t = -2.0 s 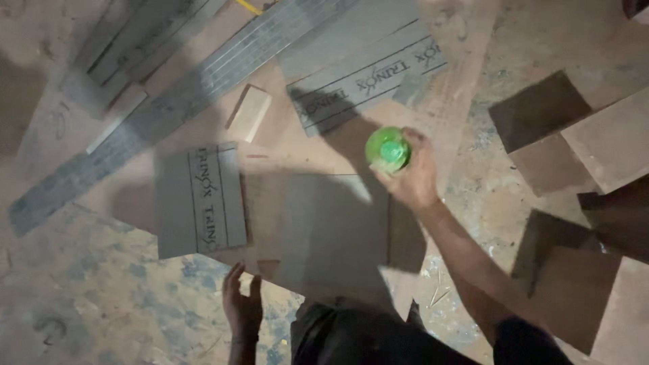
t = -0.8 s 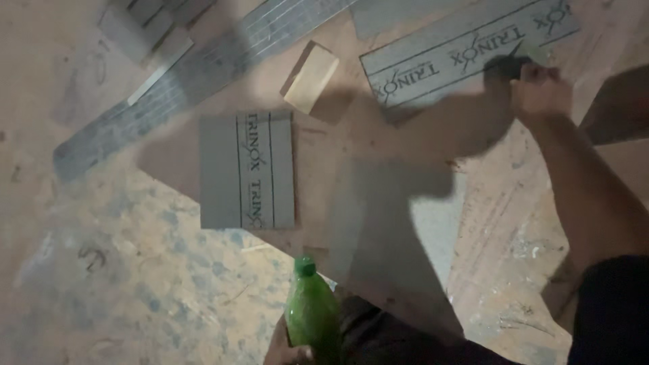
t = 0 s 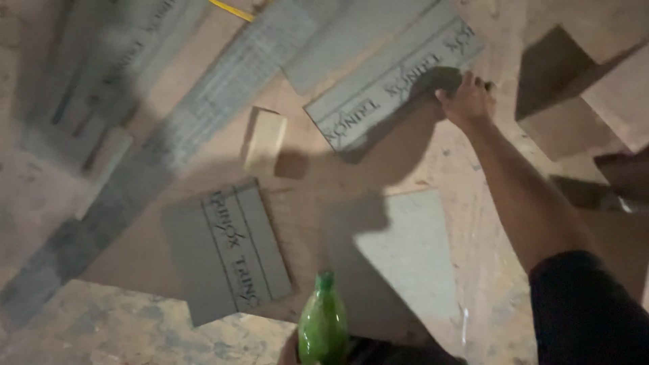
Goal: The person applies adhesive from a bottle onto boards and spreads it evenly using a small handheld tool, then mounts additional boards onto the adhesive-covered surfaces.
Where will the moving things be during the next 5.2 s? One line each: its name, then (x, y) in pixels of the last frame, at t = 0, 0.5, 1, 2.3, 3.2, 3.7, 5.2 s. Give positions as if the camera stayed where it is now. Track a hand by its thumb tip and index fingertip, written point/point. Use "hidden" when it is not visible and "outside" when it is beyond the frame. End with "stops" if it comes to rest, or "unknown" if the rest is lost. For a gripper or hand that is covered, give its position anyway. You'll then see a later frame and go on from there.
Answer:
green plastic adhesive bottle: (322, 326) (330, 307) (340, 284) (364, 329) (362, 355) (321, 243) (339, 282)
small flat rectangular spreader: (477, 85) (451, 73) (422, 102) outside outside outside outside
right hand: (441, 96)/(469, 73) (437, 92)/(448, 75) (431, 111)/(431, 107) (576, 356)/(589, 351) (589, 353)/(587, 347) (542, 359)/(556, 354) (464, 348)/(464, 343)

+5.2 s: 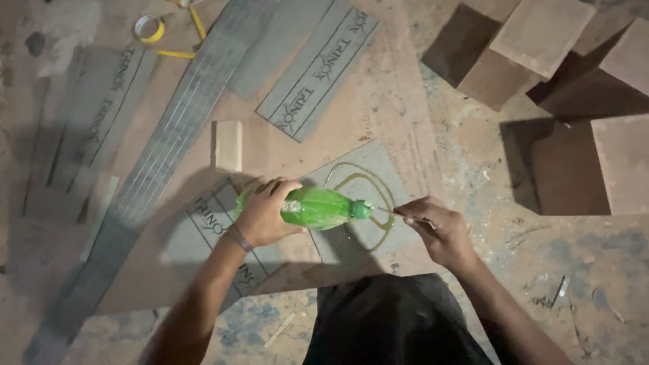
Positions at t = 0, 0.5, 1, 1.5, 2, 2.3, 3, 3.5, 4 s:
green plastic adhesive bottle: (301, 207) (308, 202) (320, 208) (318, 147) (380, 66) (373, 65) (362, 63) stops
small flat rectangular spreader: (408, 215) (413, 197) (391, 221) (374, 215) (375, 212) (377, 209) (377, 208) (363, 202) (358, 182)
left hand: (303, 232)/(298, 188) (301, 226)/(289, 179) (316, 232)/(304, 184) (324, 165)/(299, 123) (378, 85)/(355, 46) (372, 89)/(345, 45) (315, 222)/(307, 195) (323, 243)/(323, 228) (328, 231)/(318, 217)
right hand: (407, 221)/(405, 215) (421, 206)/(415, 195) (402, 217)/(389, 218) (383, 218)/(374, 211) (386, 218)/(377, 210) (390, 213)/(380, 206) (385, 203)/(367, 206) (380, 194)/(368, 202) (362, 171)/(357, 176)

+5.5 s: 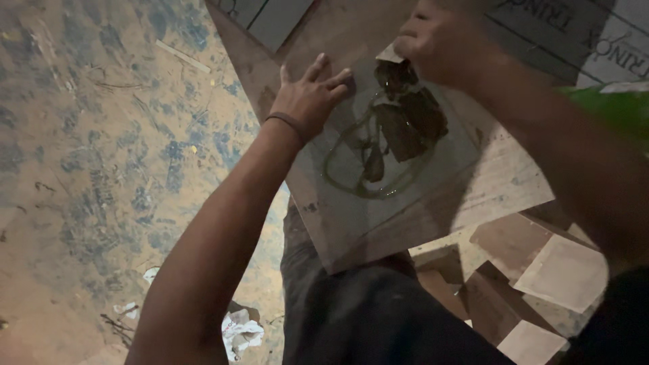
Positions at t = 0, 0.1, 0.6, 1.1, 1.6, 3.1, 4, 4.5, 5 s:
small flat rectangular spreader: (392, 53) (398, 64) (397, 50) (458, 162) (421, 129) (411, 111) (472, 161) (444, 143) (476, 171)
right hand: (414, 55)/(409, 54) (415, 52)/(411, 52) (417, 49)/(417, 50) (475, 163)/(464, 155) (454, 149)/(439, 140) (443, 121)/(428, 115) (501, 168)/(481, 155) (480, 156)/(461, 146) (497, 172)/(483, 160)

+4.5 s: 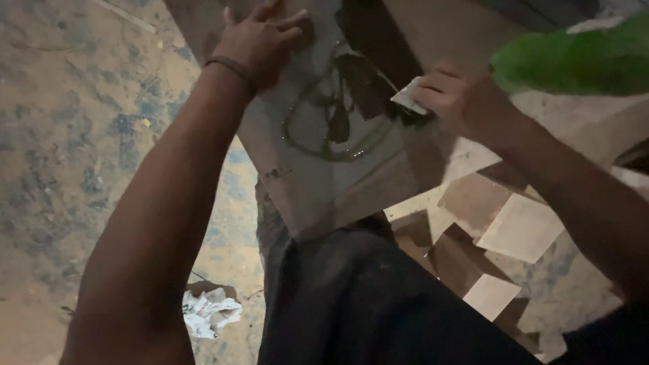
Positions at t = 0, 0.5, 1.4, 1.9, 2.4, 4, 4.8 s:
small flat rectangular spreader: (411, 96) (442, 128) (408, 119) (377, 144) (361, 157) (417, 109) (315, 178)
right hand: (446, 109)/(428, 99) (463, 127)/(449, 115) (420, 138)/(415, 132) (357, 167)/(375, 142) (386, 150)/(387, 135) (413, 129)/(414, 121) (327, 187)/(324, 167)

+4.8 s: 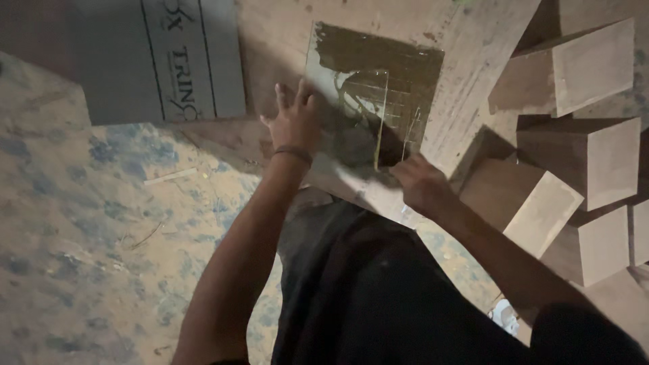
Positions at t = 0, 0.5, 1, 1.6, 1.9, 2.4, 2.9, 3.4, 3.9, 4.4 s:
small flat rectangular spreader: (390, 172) (420, 104) (397, 137) (406, 175) (405, 188) (405, 188) (409, 167) (357, 160) (344, 124) (396, 98)
left hand: (309, 117)/(312, 96) (307, 118)/(309, 97) (306, 129)/(310, 94) (303, 125)/(310, 97) (307, 130)/(311, 95) (307, 129)/(311, 95) (307, 131)/(311, 94) (307, 129)/(313, 94) (301, 127)/(305, 98) (298, 129)/(305, 94)
right hand: (404, 172)/(390, 160) (456, 99)/(456, 101) (409, 155)/(403, 135) (413, 196)/(406, 184) (418, 189)/(409, 184) (425, 197)/(414, 186) (404, 187)/(406, 181) (367, 156)/(371, 156) (354, 133)/(357, 132) (376, 103)/(374, 117)

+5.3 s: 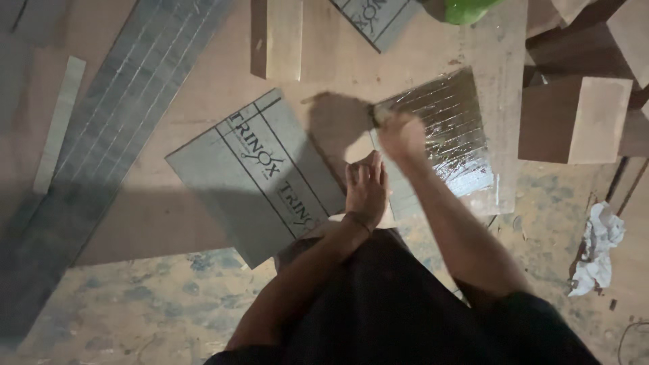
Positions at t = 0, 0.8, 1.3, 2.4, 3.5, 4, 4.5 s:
small flat rectangular spreader: (382, 116) (432, 151) (392, 124) (459, 141) (469, 173) (422, 129) (408, 111)
left hand: (387, 189)/(381, 163) (389, 192)/(383, 165) (393, 233)/(396, 207) (391, 234)/(397, 209) stops
right hand: (395, 116)/(396, 118) (429, 155)/(430, 155) (394, 135)/(402, 127) (450, 152)/(449, 148) (467, 177)/(464, 178) (427, 130)/(427, 129) (422, 112)/(424, 118)

